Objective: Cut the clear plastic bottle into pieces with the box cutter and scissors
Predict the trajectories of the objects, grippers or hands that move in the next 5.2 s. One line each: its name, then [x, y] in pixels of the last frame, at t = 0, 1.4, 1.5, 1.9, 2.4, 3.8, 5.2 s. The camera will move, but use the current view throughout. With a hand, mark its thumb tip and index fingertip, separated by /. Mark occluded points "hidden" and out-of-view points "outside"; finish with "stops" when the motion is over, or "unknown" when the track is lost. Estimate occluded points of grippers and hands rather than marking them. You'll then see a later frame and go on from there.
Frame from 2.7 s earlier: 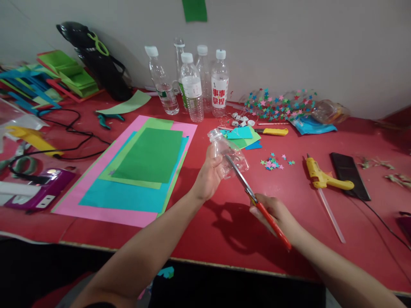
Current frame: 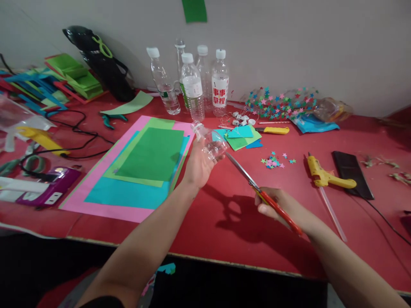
left hand: [207, 137]/[213, 137] [213, 142]/[210, 134] [213, 142]/[210, 134] [217, 146]/[212, 140] [221, 147]/[217, 141] [220, 146]/[212, 140] [217, 147]/[216, 141]

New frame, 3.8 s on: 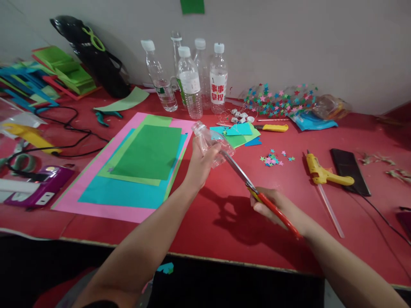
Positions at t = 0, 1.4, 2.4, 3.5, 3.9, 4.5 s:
right hand: [251, 206]/[260, 209] [249, 203]/[260, 208] stops

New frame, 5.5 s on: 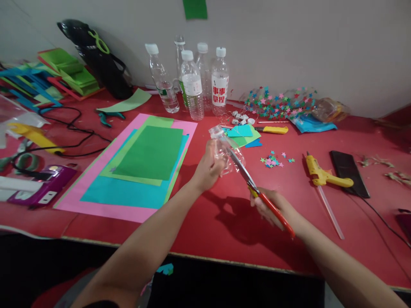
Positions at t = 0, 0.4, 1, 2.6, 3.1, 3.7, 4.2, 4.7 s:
clear plastic bottle top section: [225, 150] [225, 149] [226, 152] [216, 144] [211, 142] [215, 145] stops
left hand: [227, 156]/[222, 145] [225, 156]/[223, 147] [228, 159]/[224, 143] [220, 148]/[217, 136] [211, 140]/[214, 133] [219, 144]/[216, 139] [219, 149]/[215, 141] [217, 142]/[215, 140]

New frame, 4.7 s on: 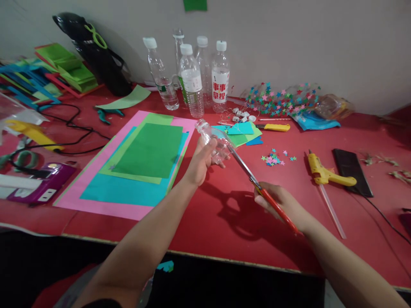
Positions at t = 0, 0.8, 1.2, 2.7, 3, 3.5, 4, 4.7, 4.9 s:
clear plastic bottle top section: [215, 142] [215, 143] [211, 143] [246, 170] [240, 170] [214, 149] [215, 147] stops
large scissors with red and yellow handles: [258, 186] [258, 186] [257, 187] [290, 168] [274, 175] [266, 176] [262, 183] [259, 186] [259, 186]
left hand: [217, 139]/[215, 138] [225, 142]/[217, 140] [220, 142]/[213, 138] [253, 168]/[243, 164] [246, 168]/[241, 164] [220, 145]/[213, 142] [223, 144]/[215, 140] stops
right hand: [250, 198]/[263, 203] [250, 199]/[264, 204] [249, 198]/[262, 204] [257, 175]/[267, 176] [249, 183]/[258, 185] [253, 196]/[263, 190] [254, 195]/[269, 201] [250, 200]/[269, 205] [250, 201]/[269, 205]

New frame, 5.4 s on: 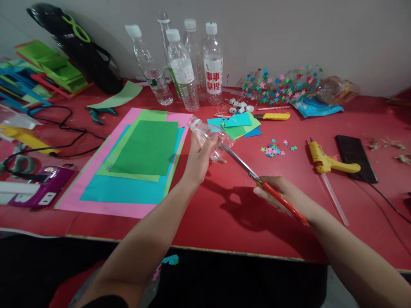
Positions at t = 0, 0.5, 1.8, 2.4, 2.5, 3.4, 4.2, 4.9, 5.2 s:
right hand: [248, 193]/[268, 196] [252, 194]/[268, 198] [246, 194]/[262, 198] [245, 193]/[264, 198] [245, 194]/[264, 198] [243, 193]/[264, 197] [247, 193]/[262, 199] [245, 193]/[262, 199] [246, 192]/[258, 199]

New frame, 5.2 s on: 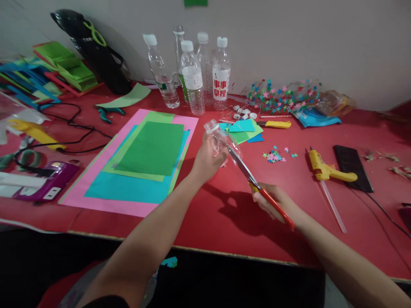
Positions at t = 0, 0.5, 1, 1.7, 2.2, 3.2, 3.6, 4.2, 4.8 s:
clear plastic bottle top section: [220, 143] [223, 144] [222, 144] [228, 149] [228, 149] [246, 165] [251, 170] [247, 171] [234, 154]
large scissors with red and yellow handles: [254, 184] [255, 183] [256, 183] [257, 184] [257, 184] [271, 167] [269, 167] [262, 169] [270, 165]
left hand: [227, 149]/[220, 137] [227, 151]/[220, 140] [228, 153]/[222, 141] [232, 157]/[226, 145] [231, 156]/[225, 145] [252, 166]/[247, 159] [254, 184]/[260, 165] [252, 175]/[252, 167] [242, 153]/[233, 149]
right hand: [250, 195]/[260, 203] [250, 194]/[261, 202] [249, 194]/[264, 202] [249, 195]/[264, 203] [248, 194]/[265, 203] [257, 177]/[267, 182] [262, 175]/[275, 180] [258, 179]/[272, 183] [259, 177]/[274, 181]

